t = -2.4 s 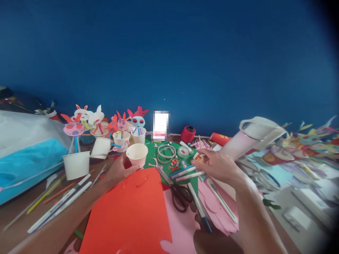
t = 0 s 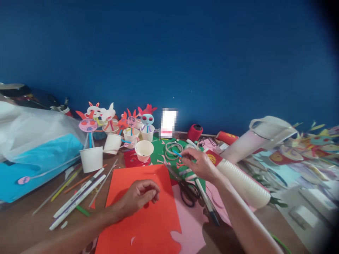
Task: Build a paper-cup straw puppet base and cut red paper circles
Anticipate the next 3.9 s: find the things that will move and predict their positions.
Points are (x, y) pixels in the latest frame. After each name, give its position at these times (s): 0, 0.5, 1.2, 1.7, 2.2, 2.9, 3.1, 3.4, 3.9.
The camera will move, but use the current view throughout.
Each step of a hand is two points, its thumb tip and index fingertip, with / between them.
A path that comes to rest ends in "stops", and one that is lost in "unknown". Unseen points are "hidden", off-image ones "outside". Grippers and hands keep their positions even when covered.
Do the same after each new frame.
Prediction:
blue straw: (181, 157) (153, 178) (154, 178) (156, 176) (159, 172) (157, 179) (156, 181) (156, 181) (159, 176)
left hand: (158, 191)/(158, 195) (153, 175)/(158, 181) (156, 183)/(155, 190) (158, 190)/(158, 195) (158, 191)/(159, 194) (158, 188)/(159, 193) (159, 191)/(156, 199) (158, 192)/(156, 200) (158, 192)/(154, 204)
right hand: (183, 158)/(181, 157) (156, 166)/(159, 171) (156, 168)/(159, 171) (160, 164)/(160, 166) (164, 160)/(162, 161) (162, 167)/(162, 168) (164, 163)/(162, 175) (160, 158)/(157, 162) (155, 144)/(152, 144)

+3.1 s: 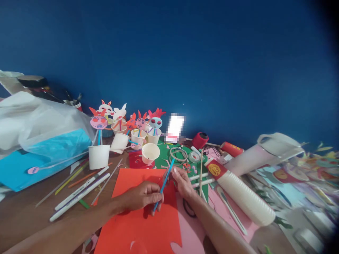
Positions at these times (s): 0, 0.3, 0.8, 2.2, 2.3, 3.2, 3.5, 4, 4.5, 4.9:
blue straw: (164, 186) (163, 185) (166, 182) (164, 177) (164, 177) (153, 163) (163, 171) (163, 187) (162, 205) (162, 205)
translucent white straw: hidden hidden hidden hidden hidden (173, 158) (182, 165) (176, 169) stops
translucent white straw: (109, 180) (109, 180) (109, 180) (109, 180) (109, 180) (109, 180) (109, 180) (109, 180) (109, 180) (120, 174)
left hand: (165, 196)/(161, 204) (164, 197)/(160, 205) (164, 197)/(159, 209) (162, 191)/(158, 201) (162, 191)/(158, 201) (156, 173)/(161, 177) (160, 185)/(163, 189) (163, 191)/(162, 196) (108, 182)/(97, 192) (118, 183)/(111, 193)
right hand: (172, 168)/(168, 180) (166, 163)/(163, 166) (161, 147)/(158, 147) (171, 151)/(170, 151) (176, 152)/(174, 153) (177, 175)/(178, 178) (168, 189)/(168, 190) (166, 193)/(167, 195) (165, 198)/(166, 200) (165, 195)/(167, 197)

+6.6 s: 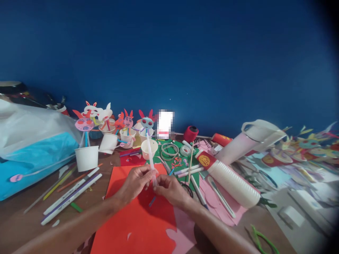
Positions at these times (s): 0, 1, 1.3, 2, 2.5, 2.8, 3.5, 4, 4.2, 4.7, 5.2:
blue straw: (154, 200) (154, 200) (154, 200) (159, 193) (171, 183) (165, 180) (163, 179) (163, 179) (163, 179) (149, 164) (151, 163)
translucent white straw: (152, 162) (152, 165) (152, 165) (146, 158) (155, 160) (161, 168) (161, 172) (165, 170) (165, 171) (149, 160) (152, 160)
translucent white straw: (150, 157) (149, 163) (149, 163) (143, 156) (152, 160) (159, 169) (160, 173) (161, 174) (161, 174) (146, 162) (149, 162)
left hand: (157, 171)/(155, 180) (155, 169)/(152, 178) (157, 171)/(158, 179) (151, 166)/(155, 166) (159, 178)/(162, 175) (162, 190)/(169, 185) (168, 192)/(169, 195) (166, 189)/(169, 193) (166, 189)/(170, 193) (155, 172)/(159, 170) (158, 175)/(161, 174)
right hand: (153, 188)/(156, 189) (152, 190)/(156, 198) (152, 189)/(156, 199) (165, 178)/(170, 182) (172, 167)/(175, 171) (167, 169)/(169, 172) (164, 170)/(167, 173) (163, 171)/(167, 175) (162, 171)/(166, 175) (155, 194)/(159, 160) (156, 188)/(158, 164)

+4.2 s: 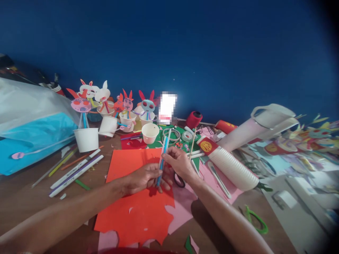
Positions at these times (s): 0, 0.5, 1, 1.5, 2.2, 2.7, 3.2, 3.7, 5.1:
blue straw: (163, 162) (149, 147) (151, 147) (142, 143) (144, 146) (144, 144) (140, 142) (144, 143) (134, 132)
translucent white straw: (165, 154) (149, 143) (152, 143) (141, 139) (144, 141) (144, 141) (139, 137) (143, 138) (132, 127)
translucent white straw: (162, 157) (147, 144) (149, 144) (140, 141) (142, 144) (142, 143) (138, 140) (141, 140) (130, 129)
left hand: (166, 170)/(169, 174) (155, 155)/(159, 153) (158, 158)/(161, 156) (154, 152)/(153, 152) (155, 155)/(154, 155) (155, 155)/(154, 155) (151, 150)/(150, 150) (153, 151)/(154, 151) (144, 140)/(147, 141)
right hand: (162, 154)/(166, 158) (155, 175)/(160, 144) (156, 170)/(158, 148) (159, 163)/(156, 162) (156, 167)/(153, 168) (158, 166)/(151, 165) (158, 166)/(157, 168) (164, 155)/(162, 152) (160, 159)/(164, 166)

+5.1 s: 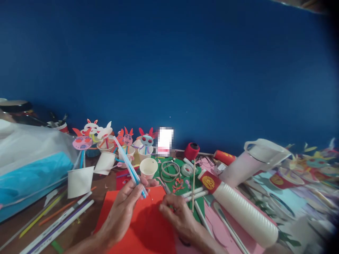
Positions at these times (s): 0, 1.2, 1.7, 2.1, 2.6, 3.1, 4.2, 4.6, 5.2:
blue straw: (133, 174) (136, 183) (137, 183) (138, 184) (147, 250) outside (144, 237) stops
translucent white straw: (131, 168) (135, 179) (136, 180) (137, 180) outside outside (141, 248) stops
translucent white straw: (130, 171) (134, 183) (135, 183) (135, 185) (143, 250) outside (141, 240) stops
left hand: (143, 183)/(146, 184) (156, 196)/(156, 194) (153, 196)/(154, 197) (157, 200)/(158, 190) (161, 204)/(166, 225) (168, 228)/(167, 240) (160, 204)/(162, 210) (161, 205)/(163, 212) (165, 209)/(163, 216)
right hand: (161, 205)/(165, 215) (156, 205)/(152, 208) (155, 206)/(151, 207) (158, 202)/(155, 207) (178, 217)/(176, 223) (171, 219)/(167, 227) (167, 202)/(157, 193) (166, 203)/(156, 194) (164, 201)/(157, 201)

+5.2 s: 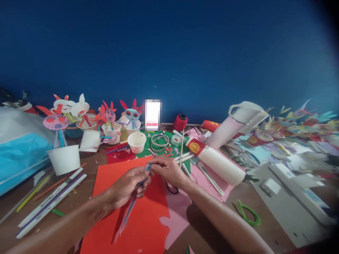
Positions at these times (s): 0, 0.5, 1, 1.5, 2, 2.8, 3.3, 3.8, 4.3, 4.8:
blue straw: (136, 194) (134, 192) (129, 180) (130, 170) (130, 174) (127, 170) (122, 164) (136, 171) (132, 177) (129, 180)
translucent white straw: (133, 202) (132, 200) (128, 186) (129, 173) (129, 178) (127, 175) (123, 168) (136, 175) (131, 182) (127, 185)
translucent white straw: (133, 197) (132, 195) (127, 183) (128, 171) (128, 176) (125, 172) (121, 166) (134, 173) (130, 179) (126, 183)
clear tape roll: (176, 140) (176, 140) (161, 139) (155, 139) (148, 146) (160, 134) (141, 179) (149, 184) stops
white and blue wrapper scrap: hidden hidden (153, 145) (147, 150) (142, 158) (136, 152) (128, 144) (142, 153) hidden hidden
left hand: (152, 172)/(151, 177) (148, 166)/(148, 171) (141, 159)/(143, 164) (137, 154)/(140, 157) (136, 155)/(138, 157) (129, 151)/(131, 153) (122, 145)/(124, 147) (139, 157)/(143, 158) (139, 159)/(141, 158) (140, 158)/(142, 161)
right hand: (151, 166)/(145, 167) (174, 144)/(171, 142) (169, 139)/(166, 143) (166, 138)/(161, 140) (160, 146)/(157, 149) (169, 133)/(164, 134) (152, 179)/(146, 178) (147, 163)/(151, 167) (181, 138)/(185, 141) (181, 142)/(184, 140)

